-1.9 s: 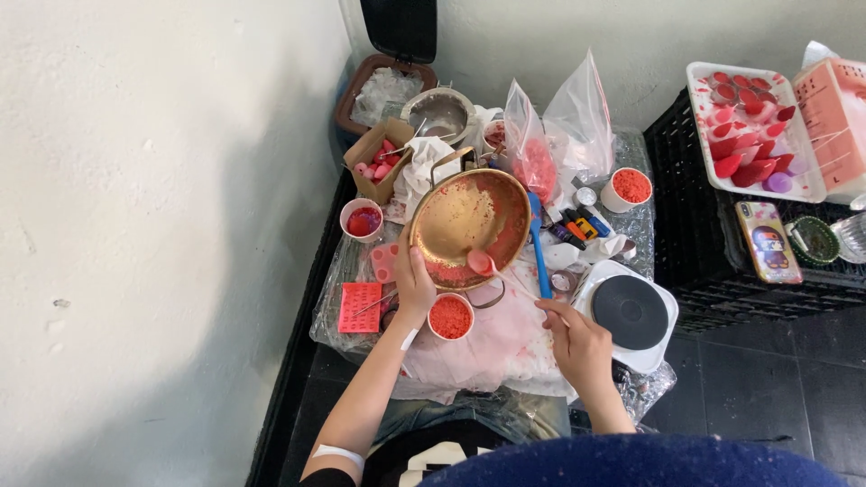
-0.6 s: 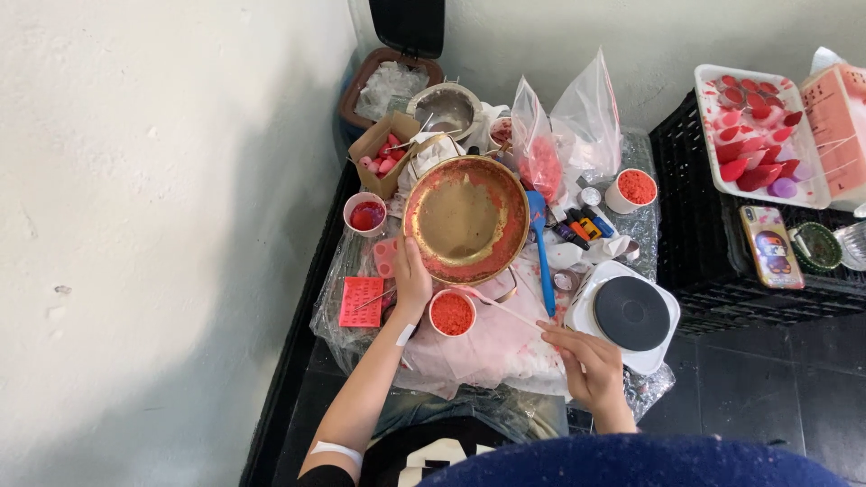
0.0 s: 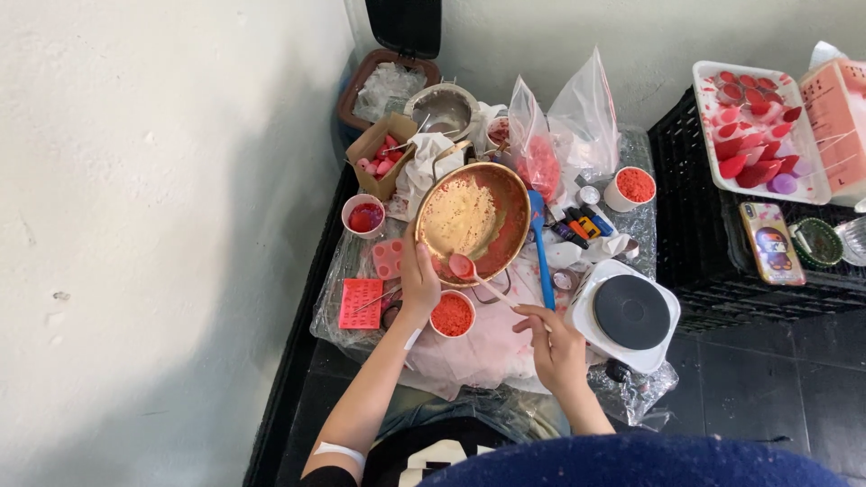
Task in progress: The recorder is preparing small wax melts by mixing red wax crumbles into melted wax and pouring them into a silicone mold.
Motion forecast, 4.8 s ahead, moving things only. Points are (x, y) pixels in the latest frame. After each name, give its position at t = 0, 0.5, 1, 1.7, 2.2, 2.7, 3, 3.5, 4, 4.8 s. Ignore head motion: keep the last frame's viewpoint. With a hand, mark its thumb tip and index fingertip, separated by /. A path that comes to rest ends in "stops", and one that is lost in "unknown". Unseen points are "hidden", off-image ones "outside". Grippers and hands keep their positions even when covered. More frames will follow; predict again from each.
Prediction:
gold pan with handles: (472, 223) (477, 227) (482, 229) (483, 239) (495, 247) (506, 265) (479, 307) (484, 309) (488, 323) (488, 323)
long-handled pink spoon: (495, 291) (483, 282) (506, 324) (522, 265) (541, 281) stops
paper cup of red wax crumbles: (452, 315) (452, 315) (452, 315) (452, 315) (452, 315) (420, 303) (413, 281) (461, 282) (512, 299) (556, 212)
left hand: (419, 242)/(421, 219) (423, 244)/(426, 220) (430, 235)/(433, 221) (428, 249)/(430, 240) (450, 275)/(450, 254) (434, 333)/(426, 279) (429, 302)/(406, 246) (471, 301)/(454, 249) (506, 330)/(503, 259) (525, 316)/(529, 291)
right hand: (533, 318)/(521, 307) (538, 302)/(516, 296) (555, 361)/(545, 354) (537, 302)/(573, 271) (548, 309)/(548, 285) (572, 322)/(567, 294) (549, 349)/(544, 316) (557, 347)/(565, 370) (494, 325)/(511, 254) (541, 225)/(563, 186)

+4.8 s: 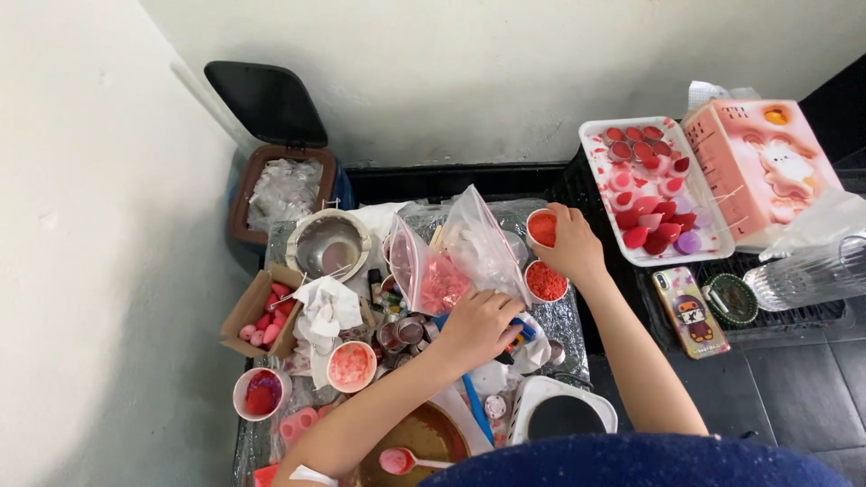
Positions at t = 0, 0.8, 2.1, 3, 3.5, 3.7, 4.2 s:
long-handled pink spoon: (426, 463) (426, 463) (496, 321) (491, 311) (460, 270) (459, 268) (464, 275)
paper cup of red wax crumbles: (544, 229) (604, 195) stops
red rectangular silicone mold: (267, 476) (267, 476) (267, 476) (367, 330) stops
left hand: (519, 329)/(522, 305) (442, 321)/(444, 311) (466, 331)/(463, 305) (364, 322)/(355, 291) (376, 335)/(368, 303) (377, 328)/(365, 298) (379, 336)/(366, 300)
right hand: (532, 241)/(551, 203) (532, 336)/(532, 331) (506, 330)/(502, 314) (499, 318)/(497, 305) (468, 273)/(466, 266) (466, 269)/(466, 266) (395, 319)/(390, 306)

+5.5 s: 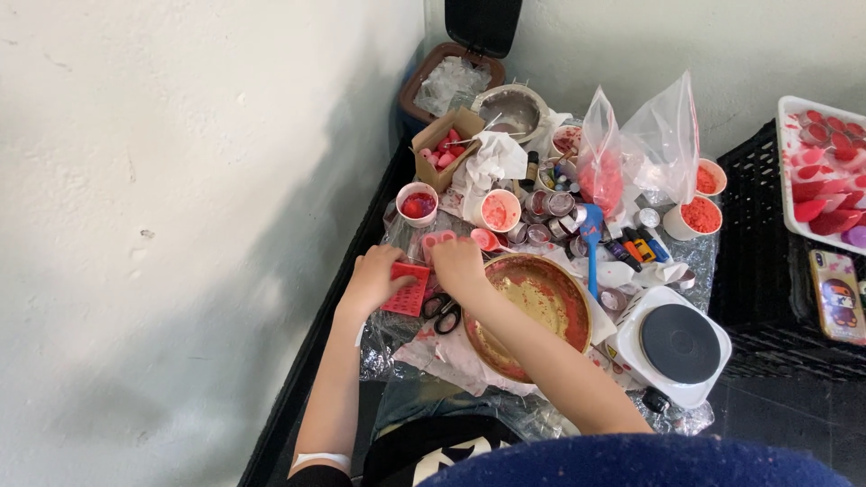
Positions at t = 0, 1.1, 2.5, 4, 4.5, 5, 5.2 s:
red rectangular silicone mold: (406, 289) (414, 254) (516, 303) stops
left hand: (414, 281)/(403, 265) (409, 243)/(400, 236) (418, 291)/(410, 290) (424, 304)/(422, 288) stops
right hand: (436, 255)/(443, 259) (431, 279)/(429, 236) (529, 303)/(531, 287) stops

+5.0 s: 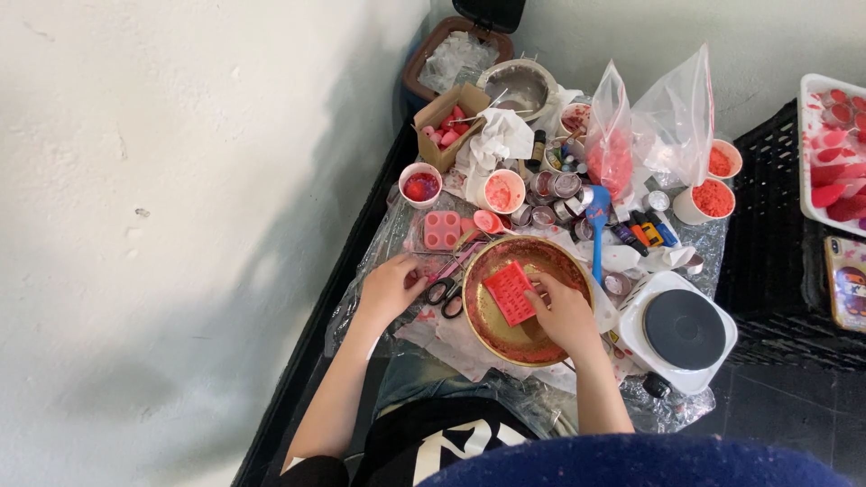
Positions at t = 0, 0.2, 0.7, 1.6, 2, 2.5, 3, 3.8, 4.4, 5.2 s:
red rectangular silicone mold: (511, 292) (511, 292) (511, 293) (510, 293) (510, 294) (511, 294) (511, 293) (542, 280) (531, 283) (529, 283)
left hand: (428, 281)/(422, 273) (423, 283)/(416, 275) (423, 280)/(418, 275) (426, 278)/(414, 280) (422, 277)/(414, 277) (412, 282)/(409, 279) (402, 262)/(399, 259) (457, 260)/(475, 251) (404, 267)/(406, 247) (405, 267)/(401, 260)
right hand: (527, 294)/(528, 278) (527, 294)/(528, 278) (528, 293)/(529, 278) (526, 294)/(527, 278) (526, 294)/(527, 278) (527, 295)/(527, 278) (527, 293)/(527, 279) (561, 280)/(560, 266) (548, 283)/(549, 267) (546, 284)/(548, 268)

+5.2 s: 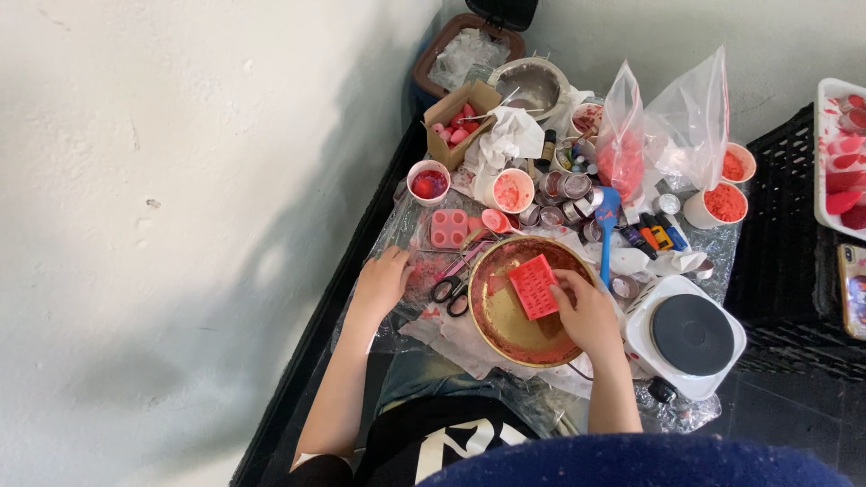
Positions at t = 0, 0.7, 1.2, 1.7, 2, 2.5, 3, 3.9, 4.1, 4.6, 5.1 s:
left hand: (412, 267)/(408, 261) (485, 286)/(482, 278) (417, 273)/(414, 267) (417, 260)/(416, 255) (496, 267)/(495, 263) (498, 298)/(502, 285) (451, 271)/(457, 260) (404, 274)/(404, 261) (407, 279)/(407, 270) stops

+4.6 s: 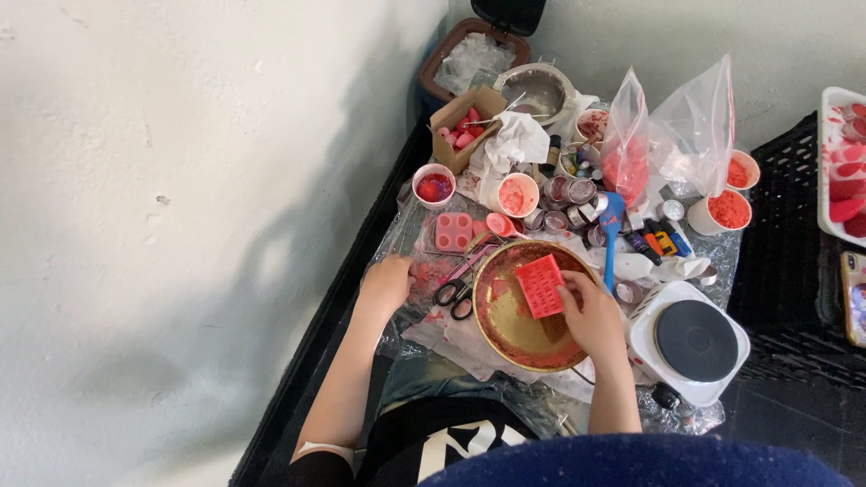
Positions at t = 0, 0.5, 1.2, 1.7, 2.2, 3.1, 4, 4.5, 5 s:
left hand: (413, 278)/(408, 272) (416, 281)/(411, 272) (408, 278)/(408, 273) (487, 277)/(475, 270) (450, 262)/(453, 258) (421, 266)/(416, 259) (423, 266)/(420, 259) (505, 309)/(511, 302) (400, 277)/(402, 264)

